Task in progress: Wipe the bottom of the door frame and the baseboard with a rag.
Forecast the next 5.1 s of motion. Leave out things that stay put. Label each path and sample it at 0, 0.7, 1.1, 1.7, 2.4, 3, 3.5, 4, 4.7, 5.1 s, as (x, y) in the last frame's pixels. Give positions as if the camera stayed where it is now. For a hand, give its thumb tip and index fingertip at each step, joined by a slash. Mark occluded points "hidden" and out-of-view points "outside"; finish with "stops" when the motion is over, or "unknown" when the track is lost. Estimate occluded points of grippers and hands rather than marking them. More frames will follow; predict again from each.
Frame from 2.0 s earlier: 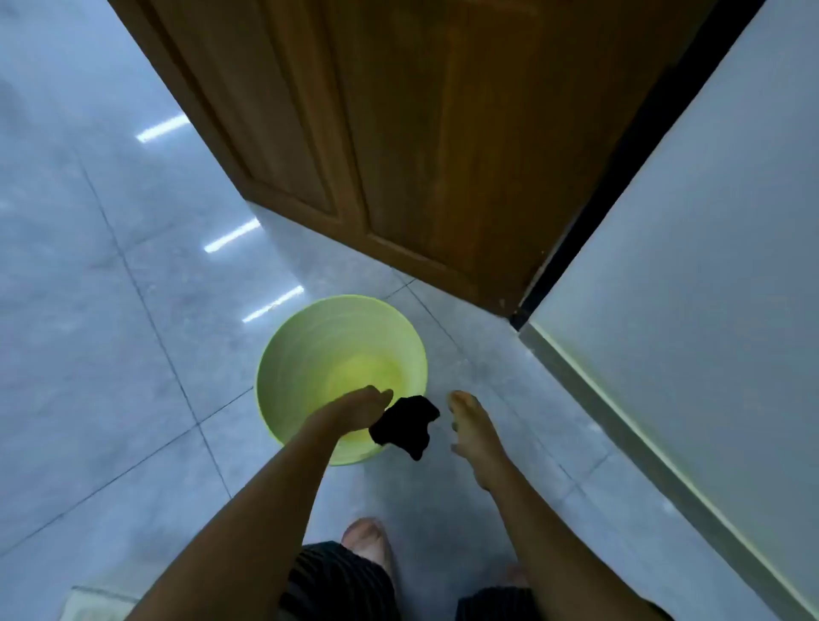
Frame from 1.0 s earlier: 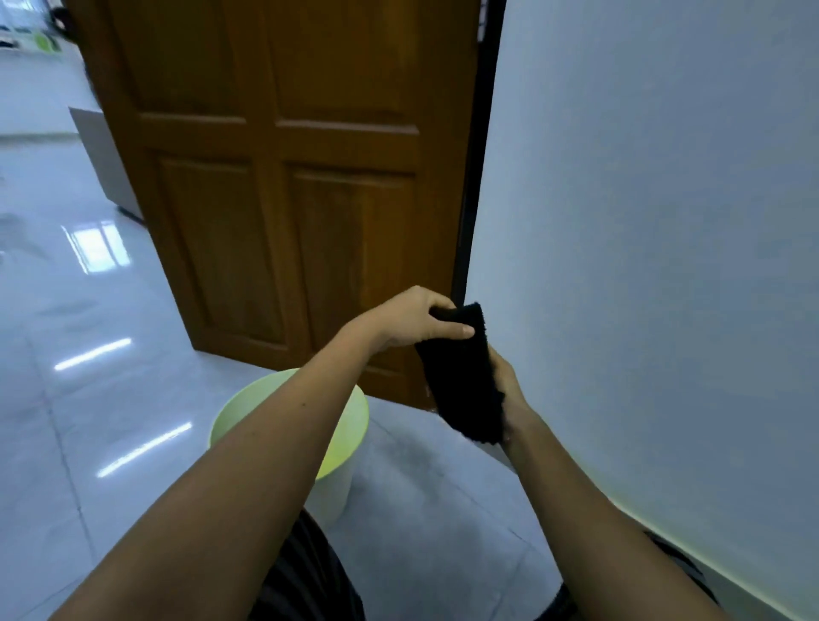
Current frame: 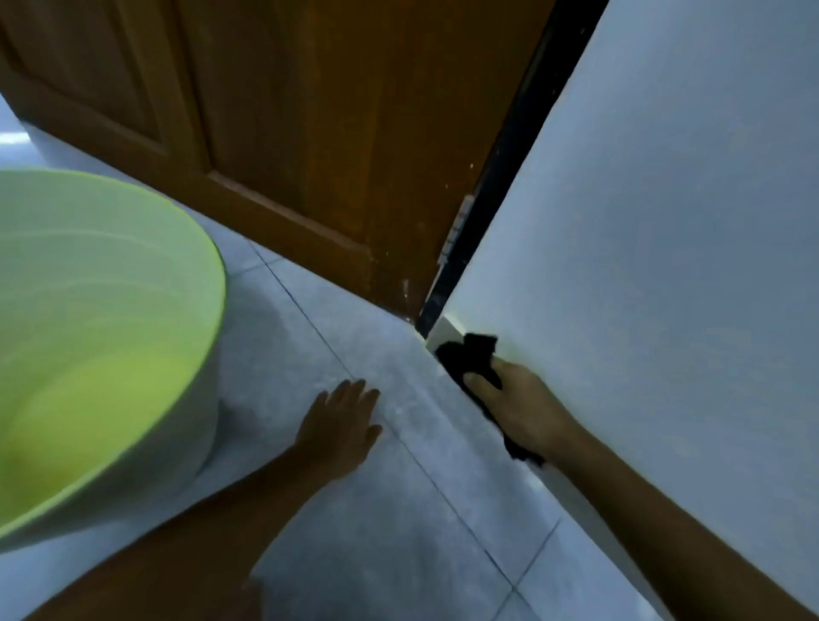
black rag: (476, 371) (528, 413) (471, 347) (482, 361) (531, 437) (562, 473) (598, 498) (660, 560) (662, 570) outside
left hand: (382, 418)/(376, 378) (402, 463)/(388, 400) (403, 464)/(389, 398) (403, 464)/(388, 398) (472, 541)/(473, 469) (474, 545)/(473, 470) (528, 598)/(533, 525) (527, 620)/(534, 535) outside/(586, 584) outside/(589, 594)
right hand: (471, 366)/(471, 373) (545, 426)/(536, 414) (454, 364)/(439, 338) (466, 375)/(454, 350) (543, 456)/(534, 457) (576, 491)/(561, 483) (615, 508)/(584, 488) (682, 589)/(651, 554) (683, 585)/(642, 544) outside

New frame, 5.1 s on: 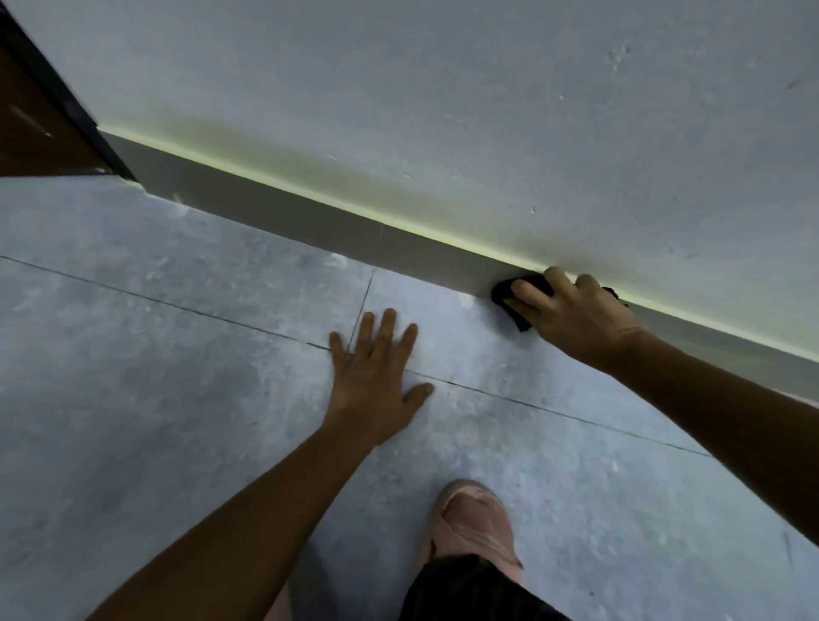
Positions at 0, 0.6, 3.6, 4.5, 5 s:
black rag: (548, 296) (568, 309) (722, 357) (756, 367) (789, 380)
left hand: (431, 378)/(409, 317) (461, 380)/(442, 319) (593, 424)/(599, 368) stops
right hand: (550, 298)/(523, 294) (567, 320)/(546, 308) (727, 356)/(747, 362) (810, 407)/(758, 385) outside

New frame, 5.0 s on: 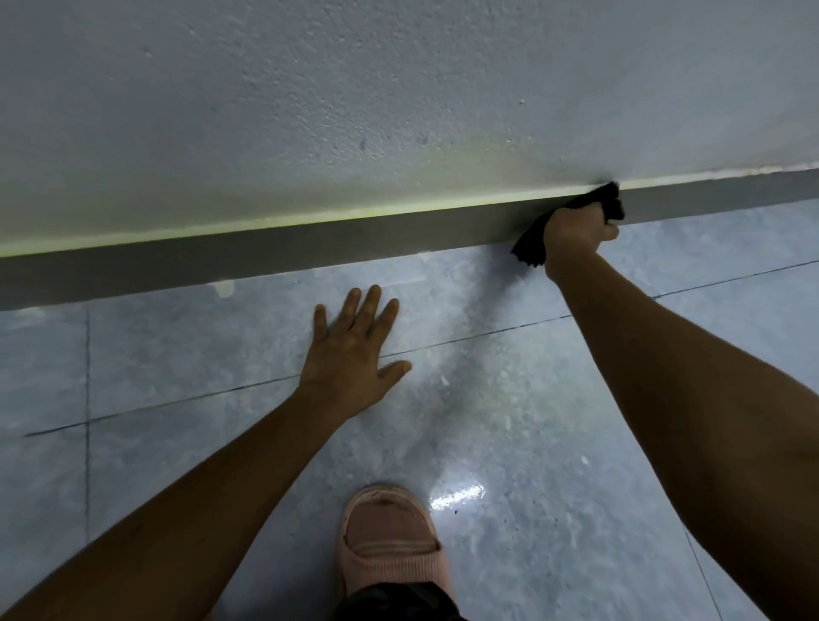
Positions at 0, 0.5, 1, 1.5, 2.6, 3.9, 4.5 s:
black rag: (567, 220) (550, 244) (492, 272) (546, 257) (490, 256) (394, 278) (316, 292)
left hand: (410, 354)/(393, 292) (409, 354)/(392, 291) (388, 368)/(372, 306) (385, 373)/(372, 307) (337, 379)/(311, 317) (243, 381)/(190, 318) (181, 394)/(107, 338)
right hand: (588, 212)/(602, 215) (566, 230)/(569, 229) (527, 292)/(492, 262) (522, 247)/(587, 243) (451, 260)/(519, 247) (371, 296)/(421, 254) (275, 331)/(326, 266)

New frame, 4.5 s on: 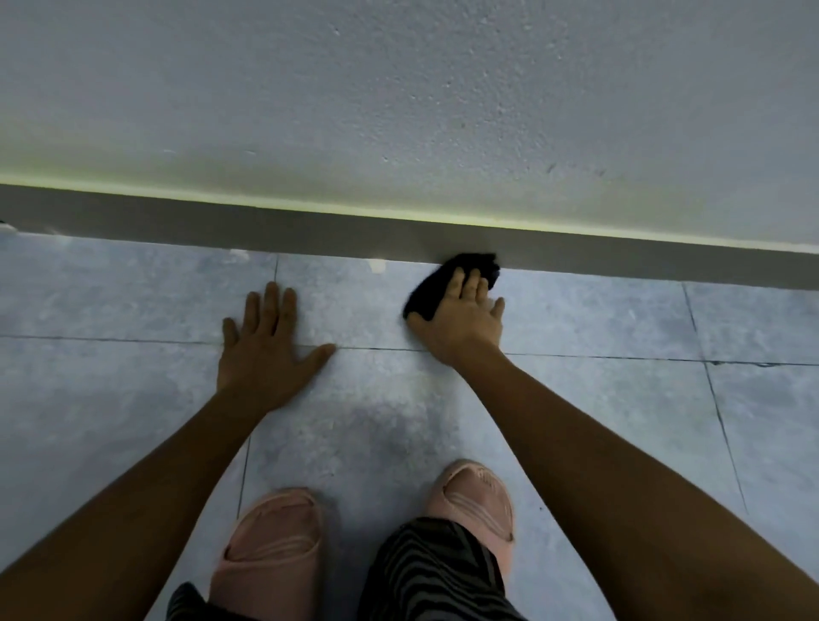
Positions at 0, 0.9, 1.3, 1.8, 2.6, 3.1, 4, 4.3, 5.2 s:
black rag: (450, 284) (444, 283) (327, 270) (336, 265) (258, 260) (237, 259) (166, 256) (142, 256) outside
left hand: (331, 343)/(286, 285) (287, 349)/(243, 285) (258, 343)/(215, 292) (210, 343)/(158, 293) (209, 344)/(154, 292) (153, 347)/(100, 307) (112, 343)/(74, 316) (52, 345)/outside (37, 359)/outside
right hand: (411, 310)/(462, 264) (436, 316)/(448, 283) (326, 305)/(322, 266) (344, 301)/(334, 283) (277, 276)/(246, 264) (267, 283)/(225, 256) (203, 269)/(154, 243) (176, 270)/(125, 245) (40, 263)/outside

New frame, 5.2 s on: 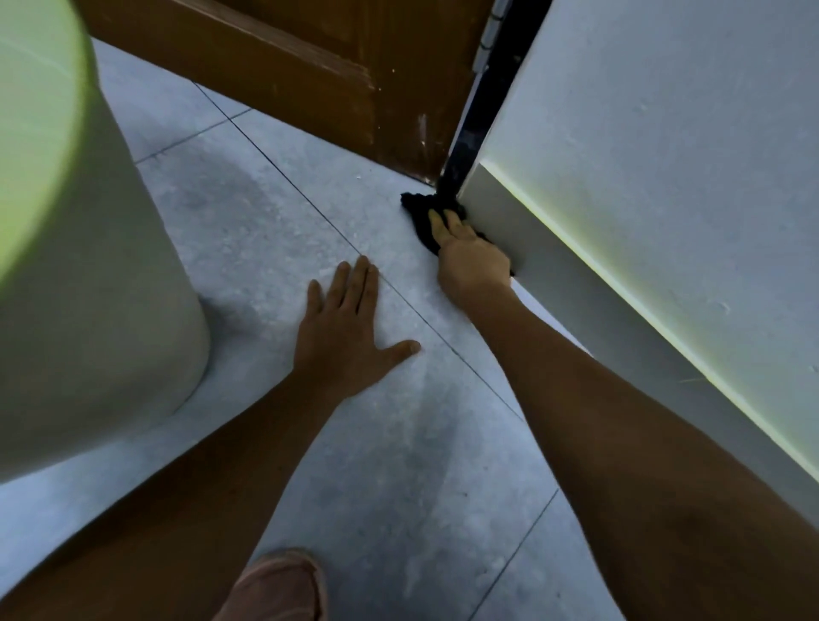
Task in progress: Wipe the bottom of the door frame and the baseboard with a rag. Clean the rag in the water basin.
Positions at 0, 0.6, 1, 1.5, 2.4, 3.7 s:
black rag: (442, 227) (445, 242) (514, 309) (600, 387) (790, 560) hidden
left hand: (418, 339)/(366, 258) (418, 349)/(362, 261) (427, 359)/(382, 272) (508, 427)/(483, 347) (578, 442)/(559, 371) unknown
right hand: (456, 256)/(434, 206) (451, 272)/(428, 222) (548, 348)/(515, 294) (615, 430)/(599, 365) (803, 617)/(801, 564) unknown

